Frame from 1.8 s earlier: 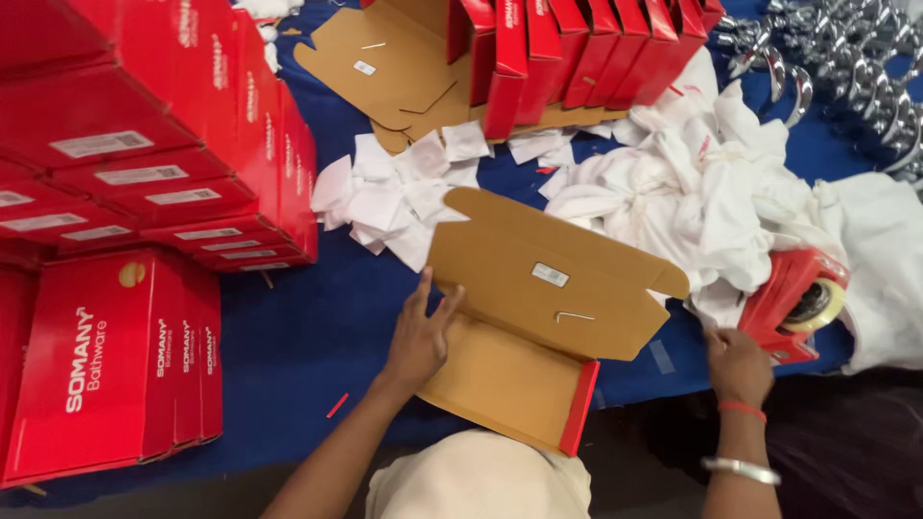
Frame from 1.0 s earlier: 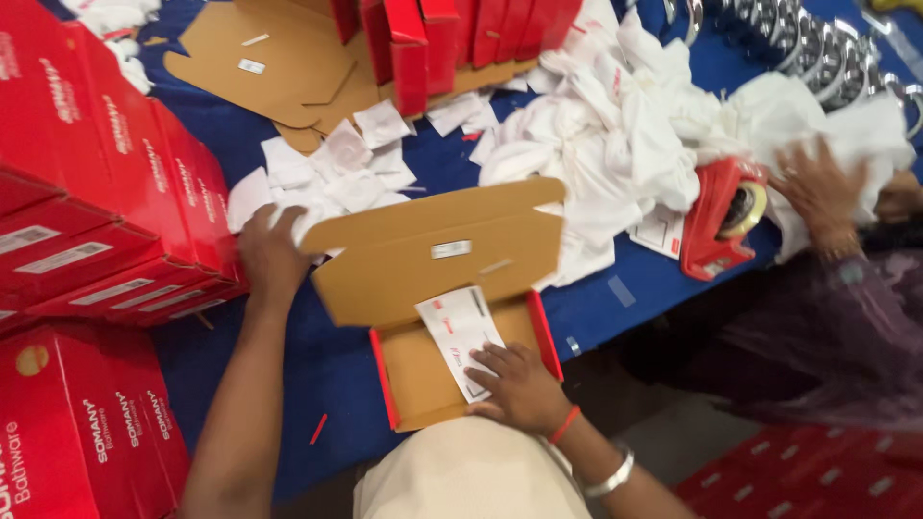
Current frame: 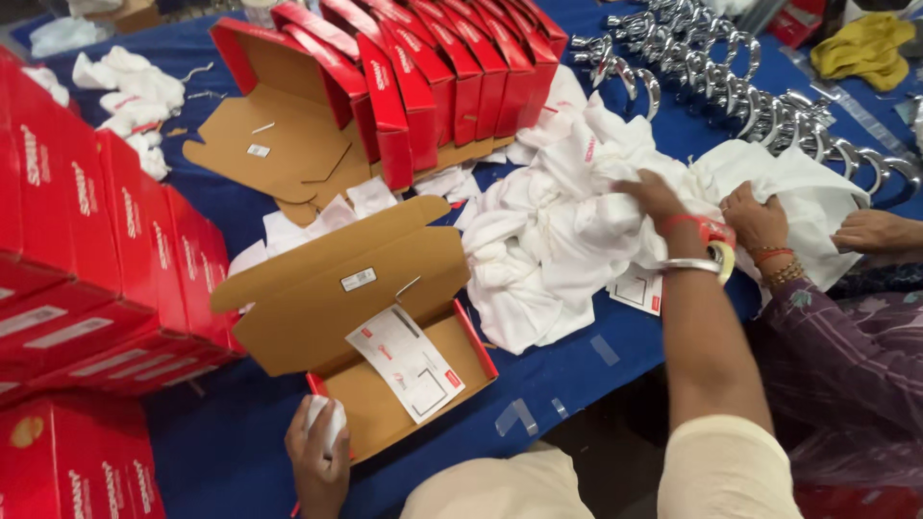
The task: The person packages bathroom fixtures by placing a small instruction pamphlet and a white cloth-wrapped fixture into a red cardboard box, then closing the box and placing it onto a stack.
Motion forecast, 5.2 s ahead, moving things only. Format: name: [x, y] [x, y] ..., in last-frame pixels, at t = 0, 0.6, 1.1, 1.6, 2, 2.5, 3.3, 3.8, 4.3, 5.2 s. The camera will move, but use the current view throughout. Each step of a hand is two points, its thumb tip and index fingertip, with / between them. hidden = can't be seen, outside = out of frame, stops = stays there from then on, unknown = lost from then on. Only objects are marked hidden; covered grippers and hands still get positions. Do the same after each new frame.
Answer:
red cardboard box: [375, 332] [371, 334] [373, 335] [373, 335] [399, 377] [410, 404] [405, 369] [413, 383] [424, 415] [413, 328]
white cloth-wrapped fixture: [609, 219] [492, 218] [333, 403] [370, 410] [370, 410] [370, 410] [370, 410] [370, 410] hidden hidden
small white pouch: [326, 424] [322, 426] [297, 407] [212, 378] hidden hidden [372, 371] [409, 387] hidden hidden
left hand: [342, 435]/[327, 410] [337, 435]/[322, 410] [328, 419]/[305, 390] [275, 352]/[235, 348] [321, 408]/[307, 378] [327, 441]/[321, 418] [356, 379]/[359, 367] [313, 403]/[293, 394] [356, 475]/[346, 432] [318, 359]/[302, 319]
right hand: [601, 197]/[615, 191] [525, 286]/[517, 261] [431, 382]/[412, 374] [449, 274]/[471, 235] [479, 332]/[478, 313] [498, 376]/[487, 356] [473, 287]/[476, 301] [489, 315]/[489, 312] [511, 431]/[504, 393] [495, 324]/[492, 278]

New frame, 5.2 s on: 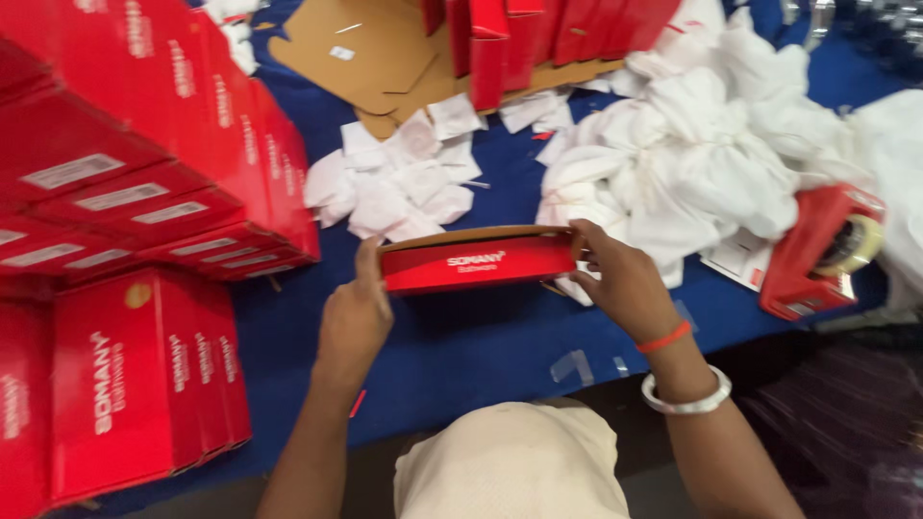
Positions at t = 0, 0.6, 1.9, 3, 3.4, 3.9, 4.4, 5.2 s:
red cardboard box: [476, 262] [481, 263] [457, 291] [526, 289] [505, 289] [429, 348] outside outside
left hand: [377, 280]/[365, 237] [410, 298]/[402, 265] [409, 332]/[431, 294] [518, 337]/[500, 298] [515, 271]/[491, 274] [409, 370]/[427, 308] [101, 426]/[1, 375] [147, 391]/[49, 343]
right hand: [565, 271]/[571, 220] [559, 272]/[571, 247] [812, 306]/[790, 301] [530, 308]/[525, 332] [520, 299]/[519, 318] [458, 324]/[461, 332] [354, 416]/[341, 399] [408, 386]/[400, 381]

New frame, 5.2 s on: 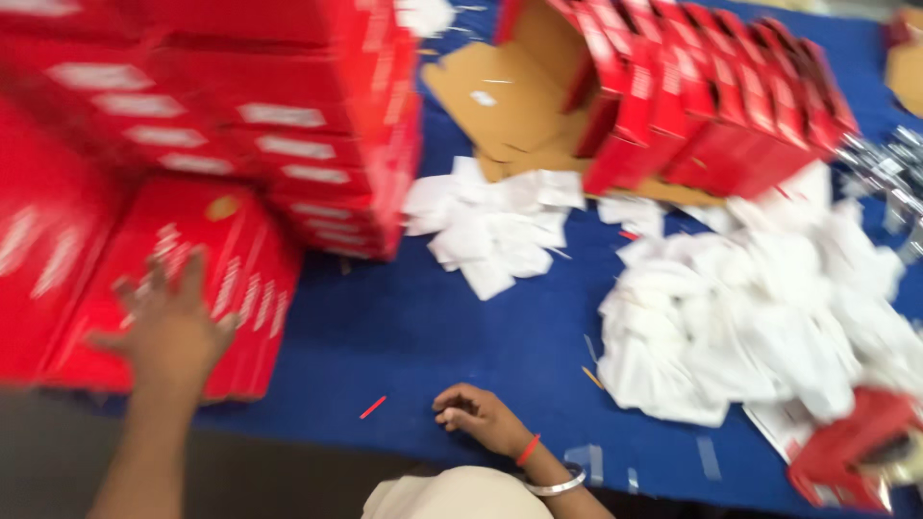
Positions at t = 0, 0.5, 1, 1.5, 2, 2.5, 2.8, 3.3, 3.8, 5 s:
red cardboard box: [162, 274] [194, 275] stops
red cardboard box: [512, 79] [512, 79] [526, 55] [589, 92] [568, 330] [561, 317] stops
instruction pamphlet: [779, 425] [779, 425] [779, 425] [779, 425] [790, 412] [808, 451] [540, 330] [520, 356] [525, 379] [525, 379]
white cloth-wrapped fixture: hidden hidden hidden hidden hidden hidden hidden hidden [780, 277] [545, 338]
small white pouch: hidden hidden hidden hidden hidden hidden [451, 182] [440, 212] [446, 337] [433, 384]
left hand: [244, 320]/[196, 248] [556, 179]/[554, 182] [591, 44]/[565, 45] [588, 158]/[585, 145] [499, 428]/[509, 414] [439, 292]/[441, 280] [460, 201]/[459, 177] [457, 244]/[453, 220] [459, 347]/[457, 329] [449, 392]/[444, 378]
right hand: [451, 412]/[444, 403] [619, 428]/[624, 425] [627, 438]/[633, 437] [700, 426]/[704, 416] [791, 425]/[793, 435] [836, 482]/[836, 490] [589, 400]/[589, 385] [528, 430]/[546, 413] [695, 374]/[696, 350] [537, 372]/[520, 334]

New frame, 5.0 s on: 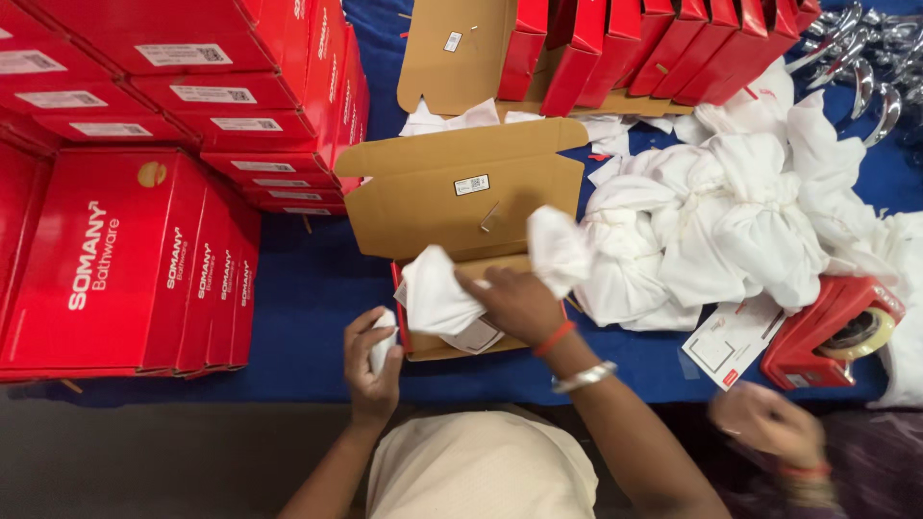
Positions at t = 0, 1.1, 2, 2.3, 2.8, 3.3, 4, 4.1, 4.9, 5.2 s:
red cardboard box: [469, 238] [470, 301] [494, 278] [496, 270] [493, 261] [497, 265] [495, 280] [498, 281] [519, 274] [530, 273]
white cloth-wrapped fixture: [490, 277] [472, 323] hidden hidden hidden hidden hidden hidden hidden hidden
small white pouch: [381, 340] [456, 290] hidden hidden hidden hidden hidden hidden hidden hidden
left hand: [400, 346]/[393, 333] [388, 294]/[376, 268] [402, 271]/[390, 260] [399, 272]/[394, 224] [399, 272]/[390, 238] [400, 287]/[393, 262] [420, 308]/[416, 258] [420, 312]/[417, 261] [481, 307]/[522, 275] [467, 301]/[498, 239]
right hand: [489, 312]/[467, 277] [554, 274]/[564, 240] [582, 259]/[600, 234] [589, 276]/[596, 238] [575, 285]/[587, 251] [570, 289]/[587, 259] [559, 300]/[554, 246] [560, 306]/[556, 252] [555, 300]/[551, 265] [566, 295]/[579, 240]

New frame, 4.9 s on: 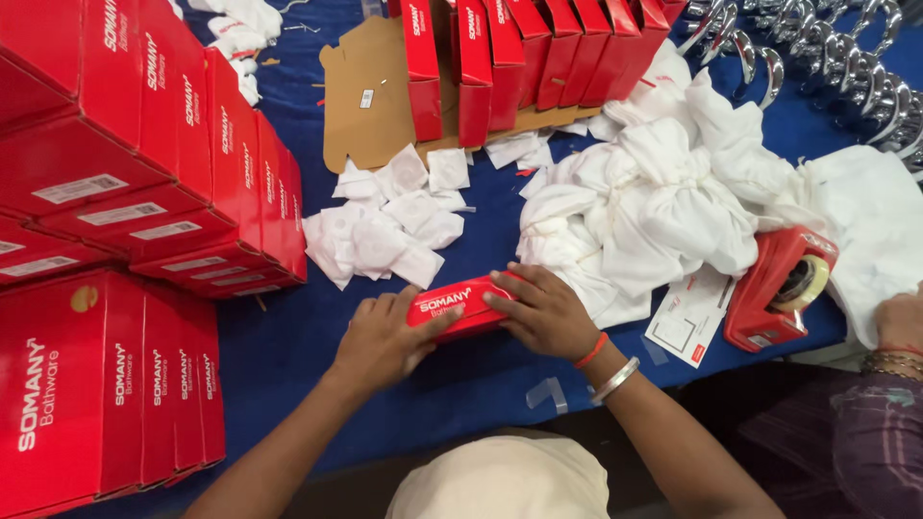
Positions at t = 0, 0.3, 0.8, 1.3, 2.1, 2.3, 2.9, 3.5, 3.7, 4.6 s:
red cardboard box: [454, 307] [461, 305] [462, 299] [456, 304] [471, 293] [464, 304] [454, 318] [454, 318] [468, 314] [496, 308]
left hand: [432, 345]/[461, 306] [419, 342]/[432, 277] [426, 329]/[424, 283] [426, 348]/[433, 289] [427, 336]/[465, 294] [423, 345]/[456, 299] [411, 356]/[442, 311] [409, 359]/[439, 312] [421, 360]/[452, 311] [493, 336]/[474, 311]
right hand: [503, 322]/[486, 291] [506, 316]/[501, 263] [460, 358]/[457, 318] [483, 329]/[473, 298] [512, 309]/[513, 280] [668, 319]/[678, 306] [810, 328]/[793, 332] [786, 351]/[769, 355] [763, 339]/[749, 343] [499, 338]/[492, 358]

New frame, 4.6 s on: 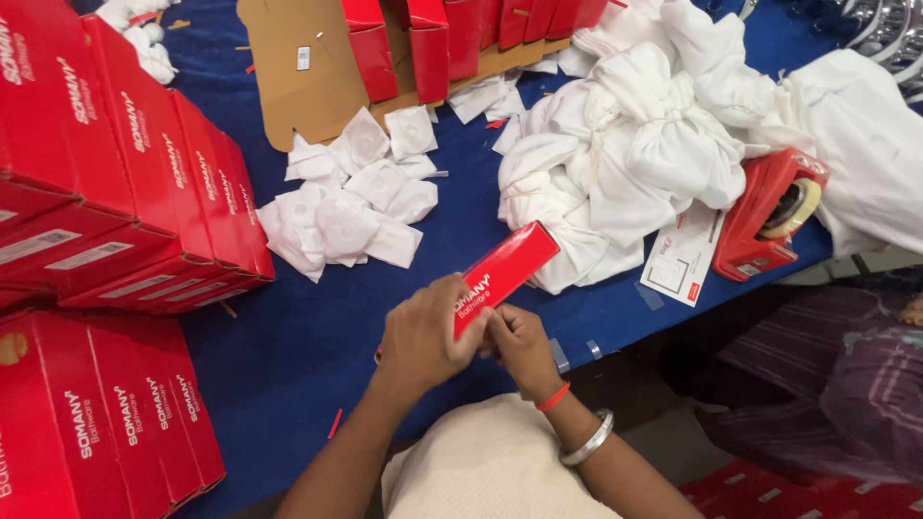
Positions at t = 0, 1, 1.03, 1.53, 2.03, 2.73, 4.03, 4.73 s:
red cardboard box: [483, 284] outside outside outside outside stops
red cardboard box: [335, 58] [335, 58] [335, 58] [335, 58] [335, 58] [335, 58] [503, 257] [433, 288]
instruction pamphlet: [682, 254] [682, 254] [682, 254] [682, 254] [682, 254] [683, 247] [824, 308] [459, 324]
left hand: [484, 316]/[461, 291] [151, 502]/outside [98, 508]/outside [25, 465]/outside [195, 405]/[143, 379] [389, 228]/[380, 200] [462, 349]/[479, 329] [400, 332]/[397, 312]
right hand: [490, 311]/[485, 332] [320, 436]/[297, 419] [315, 450]/[291, 433] [413, 402]/[402, 392] [532, 333]/[533, 316] [662, 290]/[678, 268] [702, 317]/[708, 310] [514, 287]/[514, 258]

